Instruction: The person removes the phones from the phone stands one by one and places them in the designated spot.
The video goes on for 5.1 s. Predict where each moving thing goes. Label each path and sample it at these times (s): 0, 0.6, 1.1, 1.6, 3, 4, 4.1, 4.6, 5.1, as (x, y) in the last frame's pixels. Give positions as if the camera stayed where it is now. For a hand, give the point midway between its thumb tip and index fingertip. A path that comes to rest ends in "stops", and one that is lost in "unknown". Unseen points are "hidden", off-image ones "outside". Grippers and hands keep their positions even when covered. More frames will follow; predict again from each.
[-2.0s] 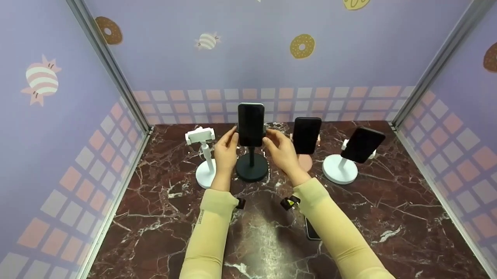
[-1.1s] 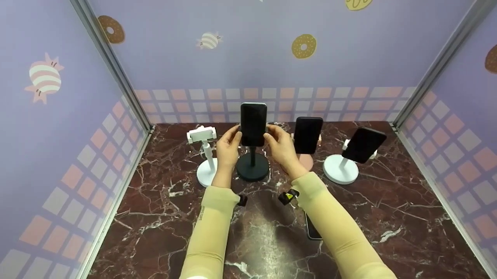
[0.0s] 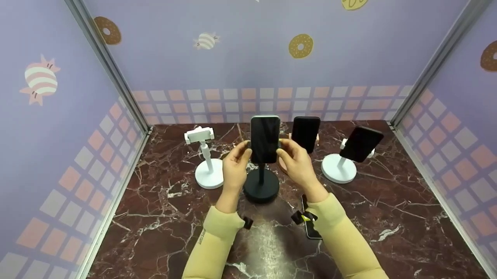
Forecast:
dark green phone stand: (261, 179) (269, 191) stops
phone with pale green edges: (265, 139) (273, 155) (276, 161) (277, 161) (276, 160) (273, 161) stops
left hand: (247, 142) (255, 158) (259, 164) stops
right hand: (274, 143) (283, 158) (286, 163) (286, 163) (273, 141) (255, 143) stops

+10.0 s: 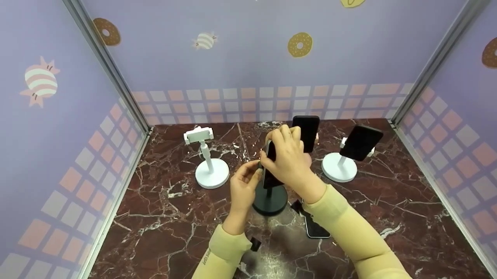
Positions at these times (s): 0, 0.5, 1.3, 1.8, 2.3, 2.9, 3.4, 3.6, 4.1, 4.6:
phone with pale green edges: (272, 164) (271, 164) (271, 163) (272, 159) (277, 154) (280, 150) (288, 148) (293, 148) (301, 150) (306, 157)
right hand: (264, 143) (262, 143) (261, 144) (264, 139) (272, 133) (277, 128) (287, 125) (291, 126) (300, 129) (305, 136)

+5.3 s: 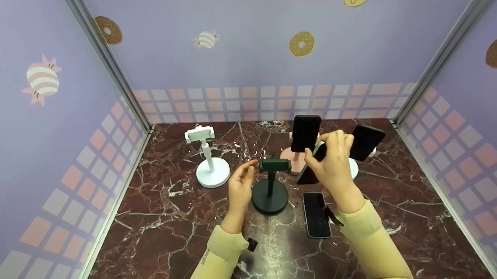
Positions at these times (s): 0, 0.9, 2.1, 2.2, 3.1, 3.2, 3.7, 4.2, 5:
dark green phone stand: (270, 187) (271, 187) (272, 187) (272, 187) (261, 175) (258, 172) (251, 162) (247, 160) (247, 159)
phone with pale green edges: (314, 165) (326, 180) (342, 201) (343, 203) (342, 211) (342, 211) (340, 212) stops
left hand: (252, 161) (271, 165) (273, 171) (273, 171) (260, 157) (258, 154) (250, 146) (247, 141) (246, 141)
right hand: (311, 143) (322, 158) (330, 178) (329, 180) (326, 188) (326, 188) (326, 190) (324, 192) (320, 192)

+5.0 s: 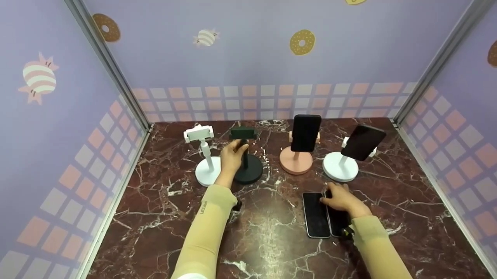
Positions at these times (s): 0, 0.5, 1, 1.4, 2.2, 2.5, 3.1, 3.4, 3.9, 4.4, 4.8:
left hand: (245, 140) (245, 140) (245, 140) (245, 140) (244, 140) (244, 140) (242, 140) (241, 143) (240, 151) (271, 147) (280, 139)
right hand: (320, 192) (319, 194) (320, 193) (320, 194) (320, 193) (320, 193) (320, 193) (319, 188) (317, 177) (315, 152) (315, 139)

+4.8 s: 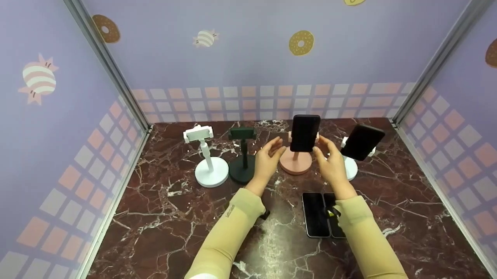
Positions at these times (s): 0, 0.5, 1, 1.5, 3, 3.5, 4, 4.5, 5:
pink phone stand: (297, 157) (297, 156) (296, 157) (291, 166) (281, 194) stops
black phone: (304, 133) (304, 133) (303, 133) (299, 142) (287, 172) stops
left hand: (280, 139) (289, 132) (289, 132) (284, 139) (271, 170) stops
right hand: (314, 139) (313, 132) (310, 132) (307, 139) (297, 169) (297, 169) (296, 170) (299, 158) (279, 148)

